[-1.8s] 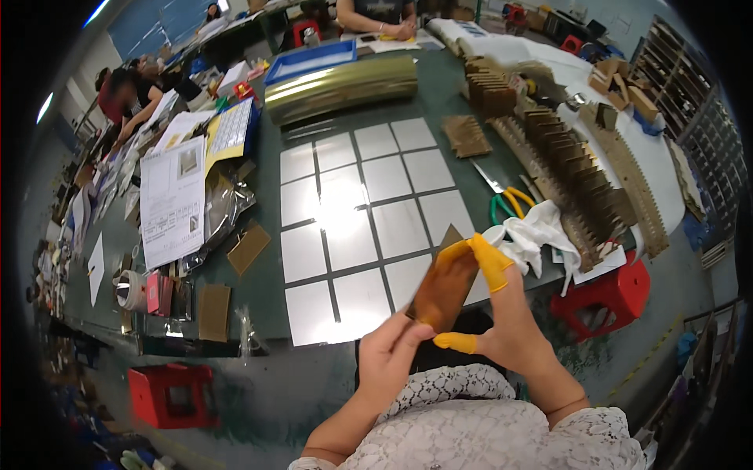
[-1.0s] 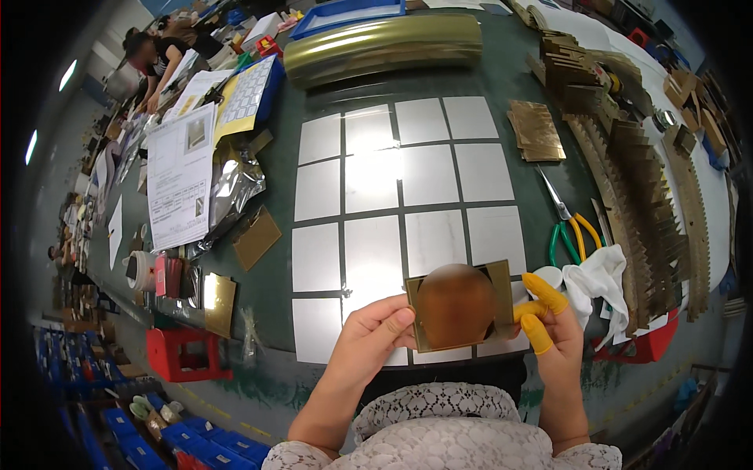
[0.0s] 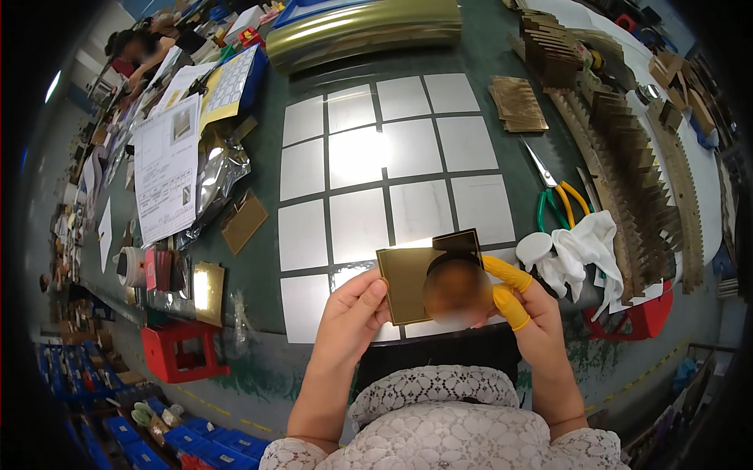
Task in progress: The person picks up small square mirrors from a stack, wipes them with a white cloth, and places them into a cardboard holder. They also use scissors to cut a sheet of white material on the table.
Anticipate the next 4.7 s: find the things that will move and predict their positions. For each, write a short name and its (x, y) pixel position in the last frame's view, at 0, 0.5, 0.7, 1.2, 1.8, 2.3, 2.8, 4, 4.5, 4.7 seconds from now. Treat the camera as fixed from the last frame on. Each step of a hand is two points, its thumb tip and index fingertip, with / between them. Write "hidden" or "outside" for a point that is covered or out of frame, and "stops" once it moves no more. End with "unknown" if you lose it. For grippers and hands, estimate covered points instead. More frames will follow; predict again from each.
gold rectangular mirror: (431, 277) (431, 275) (432, 275) (430, 282) (426, 288) (427, 293) (457, 268) (561, 65) stops
left hand: (376, 282)/(399, 266) (377, 279)/(398, 264) (372, 278)/(391, 256) (425, 329)/(382, 233) (421, 332)/(392, 247) (419, 340)/(401, 261) (413, 319)/(407, 223) (536, 121)/(573, 74) (312, 76)/(312, 26) (254, 92)/(247, 55)
right hand: (501, 295)/(485, 263) (493, 306)/(485, 264) (493, 308)/(484, 264) (490, 308)/(478, 269) (483, 299)/(468, 268) (483, 297)/(466, 270) (520, 292)/(515, 255) (660, 286)/(684, 271) (671, 127)/(697, 123) (664, 120)/(690, 115)

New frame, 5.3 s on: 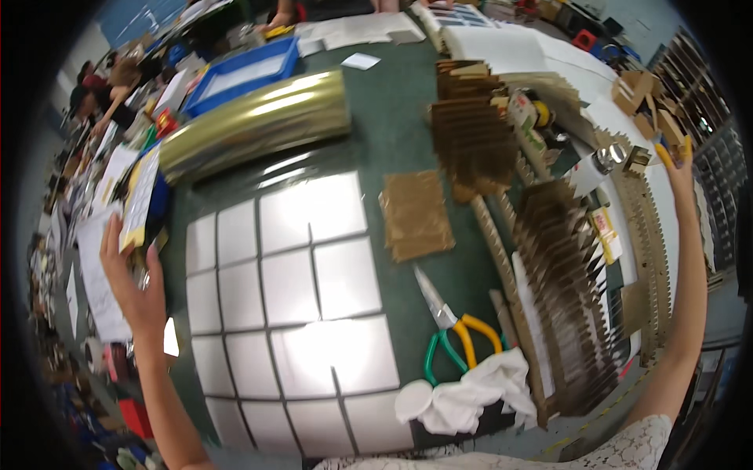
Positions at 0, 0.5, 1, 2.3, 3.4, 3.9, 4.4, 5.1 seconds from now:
gold rectangular mirror: (668, 155) outside (324, 441) (314, 428) (303, 416) (303, 416) (302, 415) (320, 423)
left hand: (142, 246)/(115, 217) outside (285, 441)/(298, 419) (275, 428)/(288, 409) (267, 421)/(278, 400) (267, 422)/(278, 401) (265, 420)/(277, 399) (291, 447)/(290, 418)
right hand: (660, 148)/(678, 135) outside/(472, 425) (370, 459)/(385, 409) (364, 443)/(369, 399) (355, 444)/(359, 402) (361, 446)/(350, 410) (360, 448)/(350, 412) (376, 433)/(378, 395)

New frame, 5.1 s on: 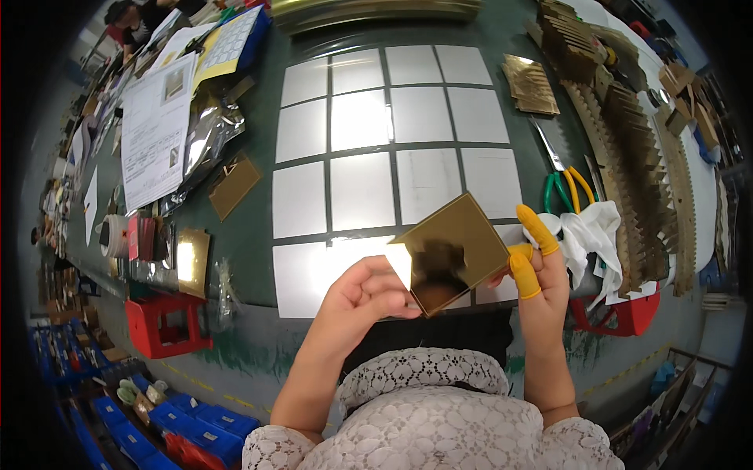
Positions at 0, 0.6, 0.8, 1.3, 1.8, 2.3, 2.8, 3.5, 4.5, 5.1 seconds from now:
gold rectangular mirror: (448, 254) (446, 318) (445, 311) (449, 308) (467, 305) (500, 309) (496, 308) (490, 307) (488, 306) (484, 298)
white cloth: (569, 247) (569, 247) (569, 247) (569, 247) (565, 248) (559, 258) (566, 258) (552, 259) (544, 255) (556, 246)
left hand: (396, 298)/(400, 257) (434, 367)/(468, 270) (438, 362)/(460, 259) (437, 360)/(452, 255) (449, 356)/(472, 252) (474, 356)/(515, 253) unknown
right hand: (515, 261)/(520, 215) (492, 285)/(484, 236) (495, 278)/(485, 231) (494, 275)/(498, 227) (570, 247)/(578, 232) (538, 303)/(530, 277) (551, 297)/(550, 267) (526, 310)/(529, 291) (524, 302)/(523, 272) (545, 279)/(542, 244)

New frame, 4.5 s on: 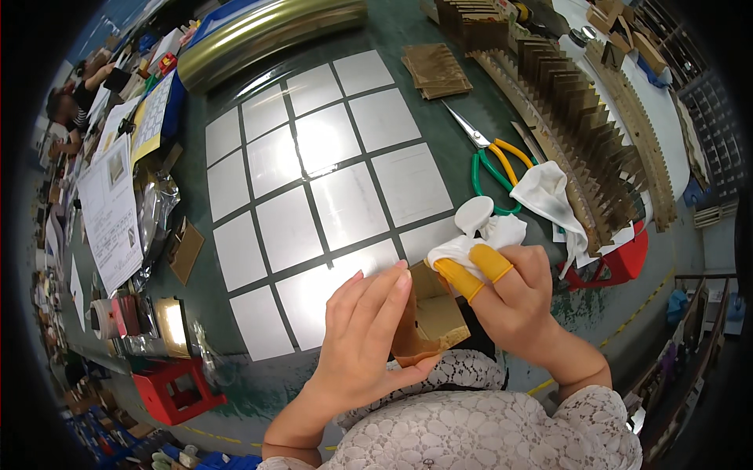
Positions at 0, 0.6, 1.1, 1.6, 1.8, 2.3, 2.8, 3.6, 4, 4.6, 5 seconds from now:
gold rectangular mirror: (426, 313) (416, 307) (381, 276) (373, 273) (370, 274) (378, 280) (404, 302) (491, 2) (494, 22) (501, 20) hidden
white cloth: (480, 243) (492, 230) (492, 252) (484, 263) (482, 263) (522, 217) (515, 227) stops
left hand: (428, 354)/(402, 272) (424, 356)/(378, 258) (396, 326)/(327, 227) (391, 321)/(321, 221) (390, 320)/(316, 221) (392, 327)/(333, 226) (412, 344)/(370, 243) (341, 345)/(213, 275) (294, 329)/(186, 272) (297, 329)/(188, 274) (237, 244)/(178, 205)
right hand: (471, 297)/(457, 268) (488, 267)/(470, 235) (488, 297)/(469, 274) (476, 317)/(455, 303) (474, 318)/(453, 302) (550, 235)/(560, 197) (430, 336)/(394, 264) (465, 28)/outside (482, 44)/(512, 9) (493, 32)/(527, 5) (627, 57)/(649, 47)

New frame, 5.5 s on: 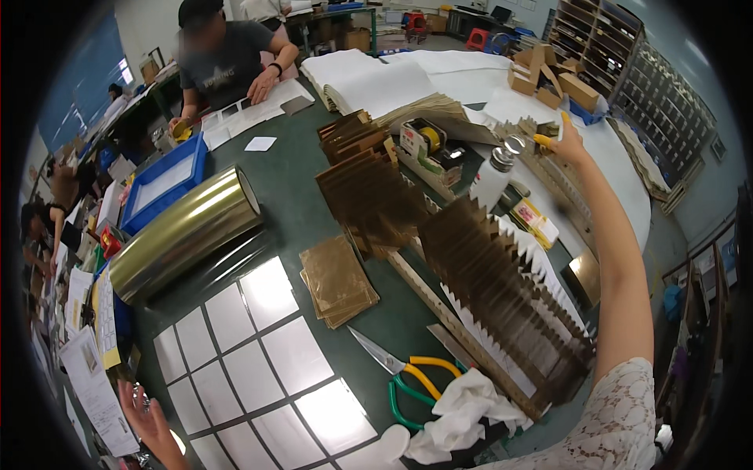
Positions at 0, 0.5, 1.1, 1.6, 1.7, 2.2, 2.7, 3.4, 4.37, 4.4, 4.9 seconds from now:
gold rectangular mirror: (548, 133) (552, 134) (527, 405) outside outside outside outside outside outside outside (398, 194)
left hand: (147, 401)/(121, 381) (134, 402)/(110, 384) outside outside outside outside/(278, 466) outside/(281, 466) outside/(279, 465) outside outside outside
right hand: (536, 139)/(561, 113) (537, 136)/(564, 117) (511, 461)/(518, 318) outside/(372, 461) outside/(366, 463) outside/(344, 455) outside/(353, 451) outside/(348, 453) outside/(326, 456) outside/(328, 457) (367, 219)/(413, 125)

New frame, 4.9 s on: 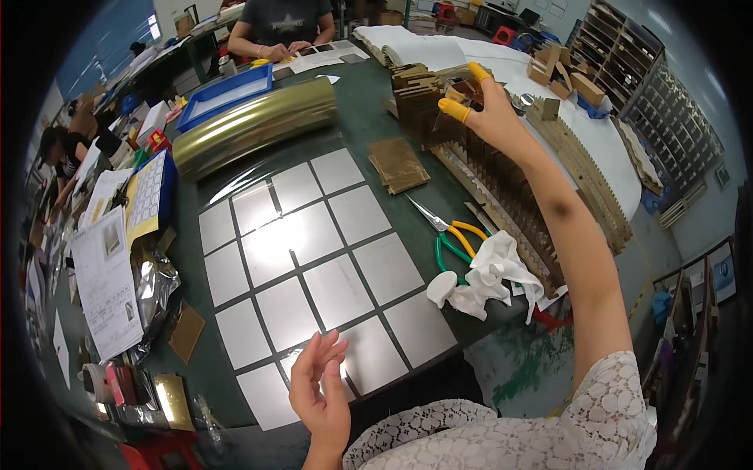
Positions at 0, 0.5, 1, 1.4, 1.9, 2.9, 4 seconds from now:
gold rectangular mirror: (459, 101) (452, 109) (453, 116) (480, 92) (480, 113) (482, 41) (442, 70)
left hand: (330, 363)/(315, 334) (306, 362)/(296, 336) (305, 360)/(301, 338) (298, 362)/(294, 339) (306, 363)/(299, 339) (304, 347)/(293, 328) (282, 338)/(271, 319)
right hand: (442, 107)/(470, 67) (440, 124)/(466, 88) (441, 134)/(470, 104) (465, 102)/(493, 76) (463, 131)/(495, 97) (460, 39)/(494, 21) (431, 72)/(454, 55)

